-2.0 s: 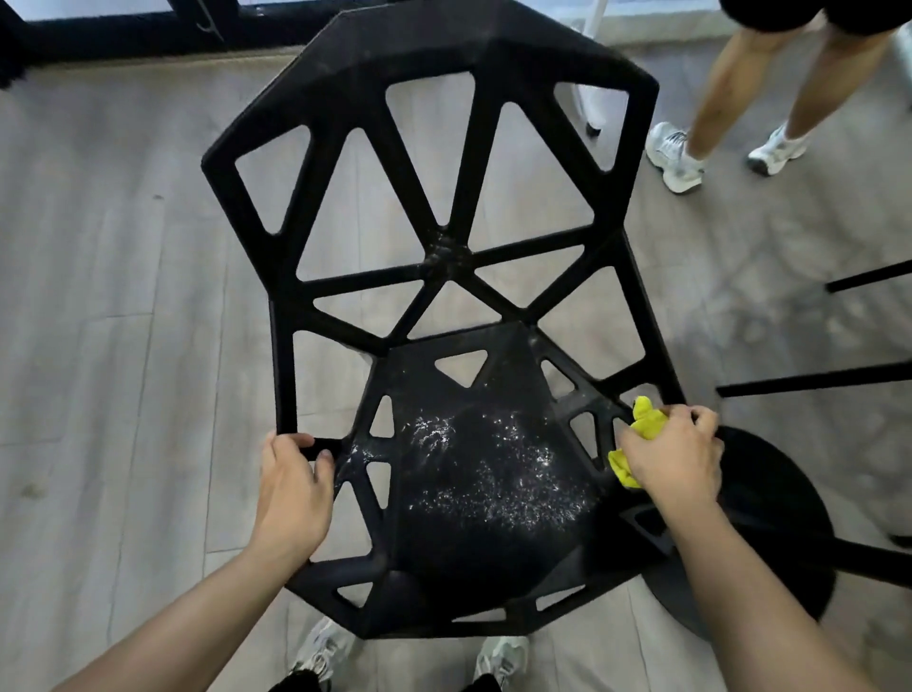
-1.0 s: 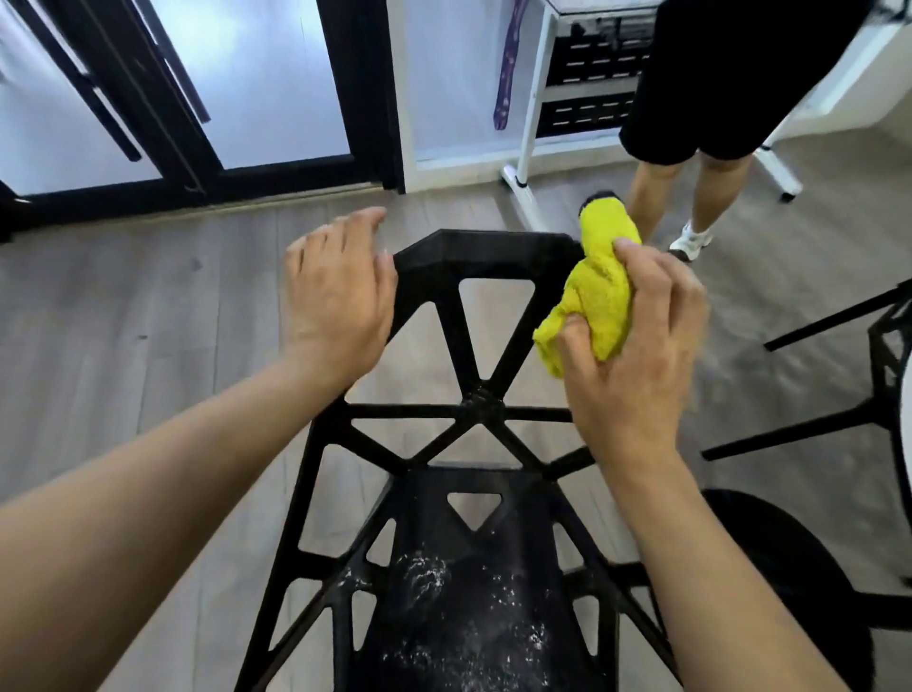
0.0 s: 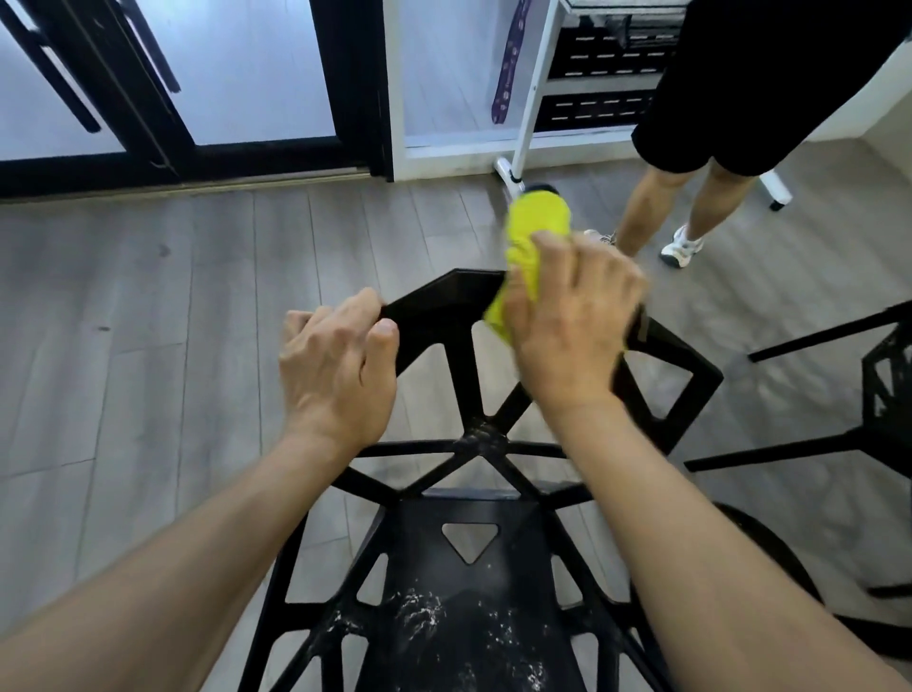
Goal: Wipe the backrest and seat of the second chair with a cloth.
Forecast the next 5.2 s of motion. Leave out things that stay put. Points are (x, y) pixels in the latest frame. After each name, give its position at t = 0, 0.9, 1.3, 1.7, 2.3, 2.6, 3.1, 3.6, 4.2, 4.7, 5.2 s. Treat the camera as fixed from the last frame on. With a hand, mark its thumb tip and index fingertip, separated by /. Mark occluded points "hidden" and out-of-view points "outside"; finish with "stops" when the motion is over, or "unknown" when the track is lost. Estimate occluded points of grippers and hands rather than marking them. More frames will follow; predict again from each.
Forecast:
yellow cloth: (530, 254) (373, 266) (663, 312) (405, 270) (647, 323) (648, 324) (654, 342) (447, 359) (530, 343) (594, 360) (697, 503)
left hand: (371, 323)/(372, 349) (362, 320)/(369, 339) (368, 321)/(369, 347) (366, 322)/(372, 340) (342, 361)/(357, 332) (303, 390)/(330, 397) (295, 406)/(318, 411) (287, 447)/(319, 448) (285, 442)/(318, 442) (443, 406)/(444, 337) (503, 330)/(481, 287)
right hand: (525, 259)/(546, 241) (377, 267)/(387, 244) (680, 300)/(700, 284) (405, 274)/(418, 246) (640, 305)/(674, 289) (648, 307)/(689, 293) (671, 329)/(700, 336) (439, 363)/(459, 312) (527, 351)/(553, 312) (548, 377)/(645, 324) (699, 502)/(735, 487)

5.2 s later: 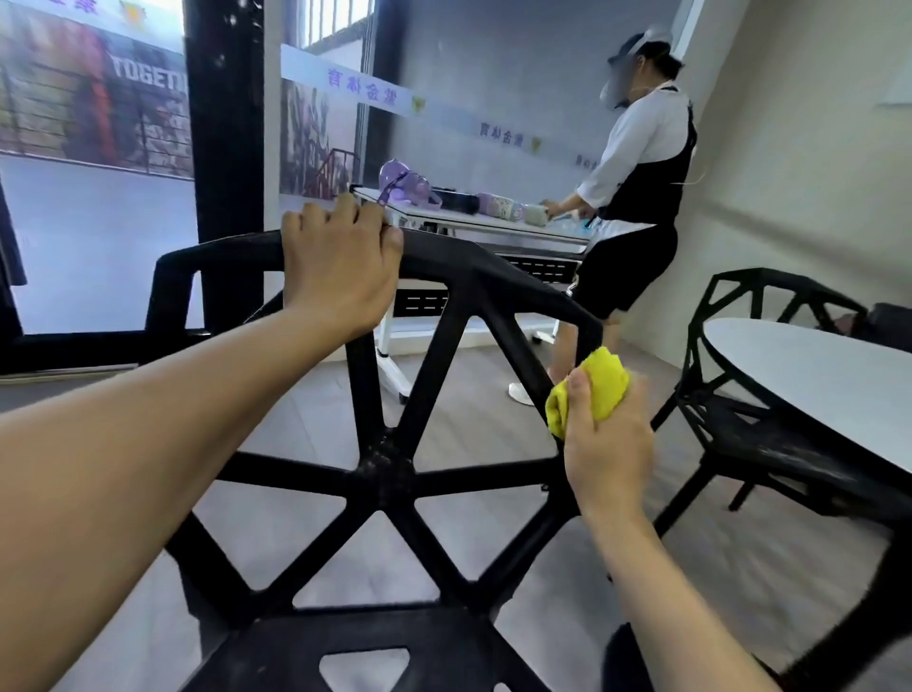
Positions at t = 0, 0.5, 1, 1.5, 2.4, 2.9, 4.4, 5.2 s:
yellow cloth: (589, 390) (453, 263) (400, 415) (396, 443) (396, 430) (465, 433) (214, 441) (183, 387)
left hand: (388, 226)/(366, 221) (379, 220)/(366, 223) (380, 222)/(369, 222) (386, 228)/(374, 225) (299, 439)/(283, 459) (296, 439)/(277, 460) (112, 547)/(130, 485) (113, 545)/(126, 483)
right hand: (585, 367)/(609, 370) (439, 292)/(446, 256) (381, 457)/(388, 408) (406, 461)/(384, 431) (396, 451)/(371, 424) (465, 457)/(440, 431) (196, 443)/(234, 404) (170, 428)/(188, 362)

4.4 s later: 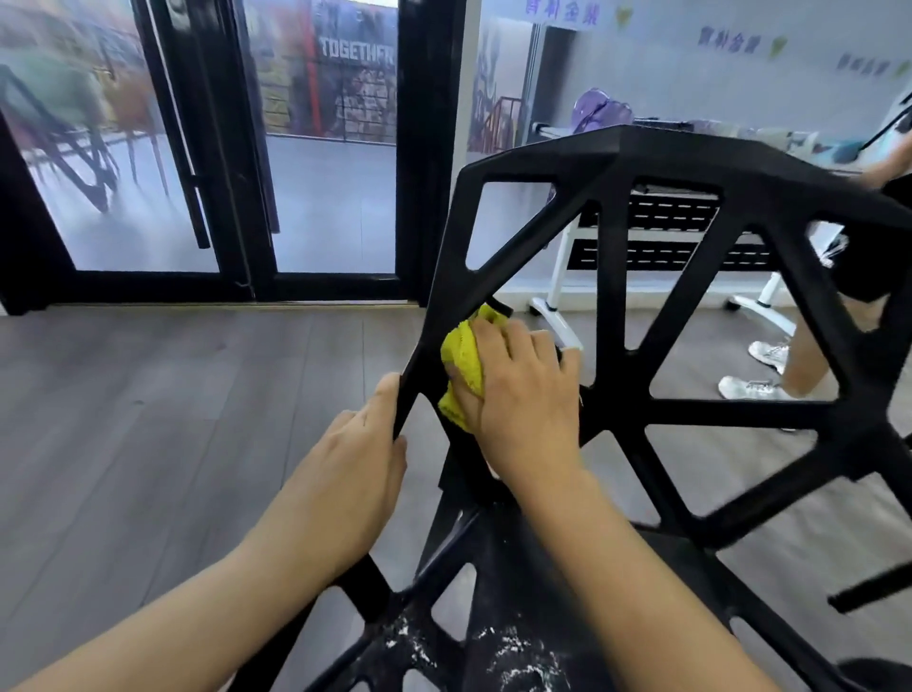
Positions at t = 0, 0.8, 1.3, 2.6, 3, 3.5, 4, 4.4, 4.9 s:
yellow cloth: (466, 360) (454, 303) (469, 445) (618, 344) (716, 395) (653, 397) (655, 322) (614, 166) (614, 351)
left hand: (400, 435)/(415, 385) (401, 434)/(411, 383) (403, 430)/(413, 381) (561, 397)/(563, 355) (556, 390)/(568, 372) (556, 392)/(578, 368) (544, 393)/(580, 365) (540, 396)/(575, 365) (539, 388)/(566, 369)
right hand: (454, 359)/(483, 327) (441, 340)/(460, 279) (466, 490)/(474, 427) (604, 378)/(646, 324) (726, 452)/(740, 395) (623, 449)/(648, 383) (645, 346)/(661, 300) (606, 213)/(604, 176) (622, 378)/(605, 347)

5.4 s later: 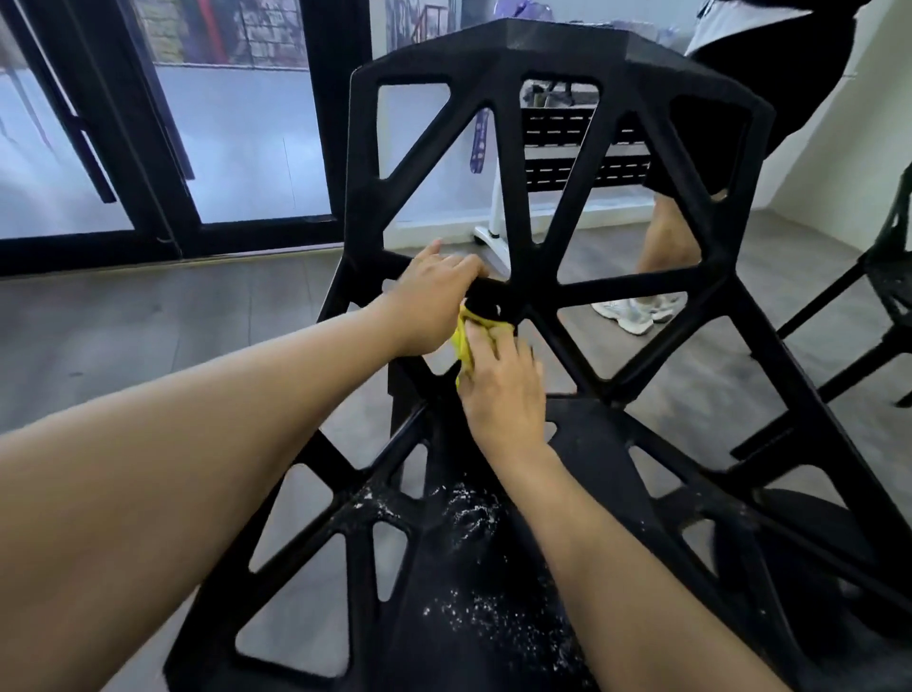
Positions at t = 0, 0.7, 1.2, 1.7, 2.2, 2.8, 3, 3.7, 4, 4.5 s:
yellow cloth: (475, 331) (402, 341) (550, 307) (581, 370) (546, 311) (608, 416) (603, 421) (490, 335) (439, 378) (449, 421)
left hand: (439, 297)/(480, 275) (312, 377)/(348, 294) (446, 366)/(466, 330) (456, 378)/(450, 353) (457, 379)/(446, 364) (458, 376)/(447, 366) (457, 378)/(450, 367) (366, 440)/(387, 383) (339, 430)/(325, 347) (321, 424)/(326, 346)
right hand: (471, 370)/(475, 327) (396, 385)/(400, 329) (541, 356)/(549, 304) (574, 401)/(571, 372) (543, 354)/(539, 298) (584, 385)/(595, 381) (586, 385)/(596, 384) (483, 353)/(491, 315) (430, 384)/(435, 366) (457, 392)/(459, 394)

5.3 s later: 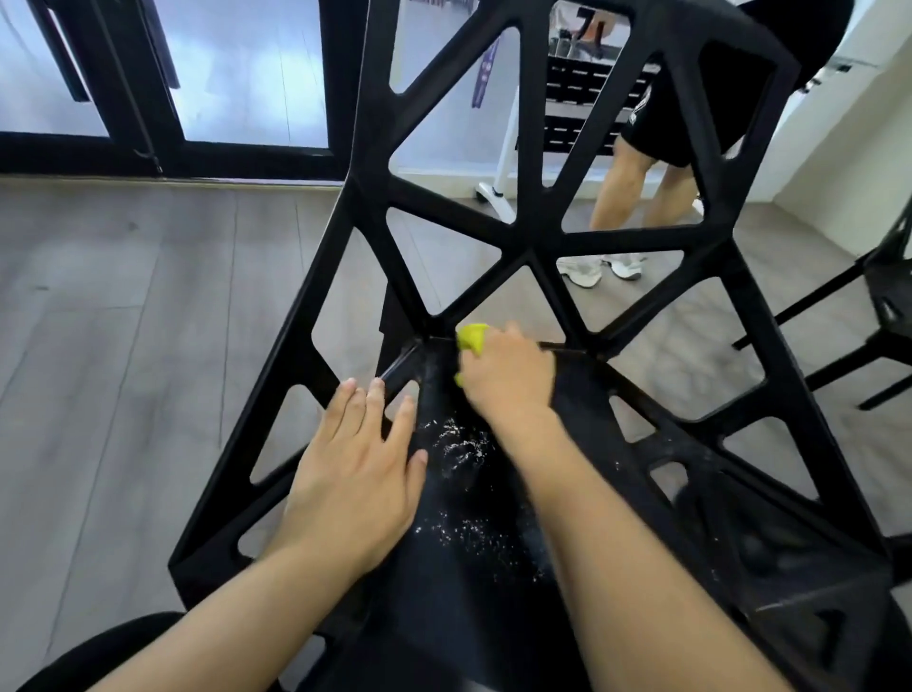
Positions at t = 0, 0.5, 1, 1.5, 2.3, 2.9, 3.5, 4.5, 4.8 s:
yellow cloth: (472, 344) (571, 352) (460, 336) (525, 341) (415, 336) (351, 364) (317, 386) (335, 394) (366, 374)
left hand: (426, 444)/(408, 378) (413, 440)/(394, 411) (382, 421)/(368, 406) (379, 405)/(378, 377) (388, 556)/(390, 502) (198, 405)/(201, 345) (210, 389)/(224, 322) (216, 388)/(236, 328) (212, 388)/(233, 329)
right hand: (467, 348)/(485, 348) (590, 342)/(590, 334) (464, 335)/(479, 335) (526, 346)/(532, 328) (417, 329)/(425, 320) (346, 365)/(355, 355) (317, 401)/(332, 375) (328, 389)/(351, 387) (372, 372)/(386, 371)

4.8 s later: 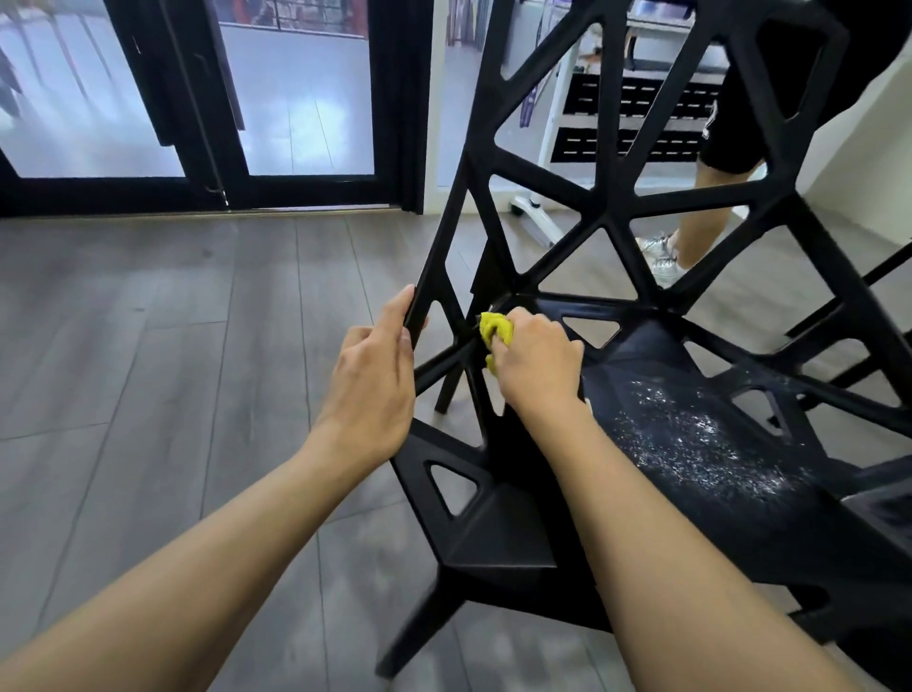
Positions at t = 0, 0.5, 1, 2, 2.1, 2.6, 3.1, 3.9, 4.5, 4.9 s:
yellow cloth: (494, 334) (472, 345) (612, 322) (667, 360) (591, 378) (779, 432) (530, 456) outside (655, 338) (611, 345)
left hand: (401, 329)/(412, 282) (404, 333)/(411, 282) (473, 388)/(480, 360) (474, 391)/(455, 390) (472, 389)/(455, 387) (471, 395)/(448, 393) (461, 394)/(453, 385) (675, 443)/(667, 411) (627, 389)/(610, 351) (616, 379)/(585, 333)
right hand: (502, 330)/(510, 332) (477, 342)/(484, 338) (619, 294)/(633, 293) (651, 378)/(651, 361) (579, 395)/(574, 381) (776, 455)/(778, 441) (519, 505)/(523, 453) outside (642, 356)/(637, 336) (606, 368)/(593, 349)

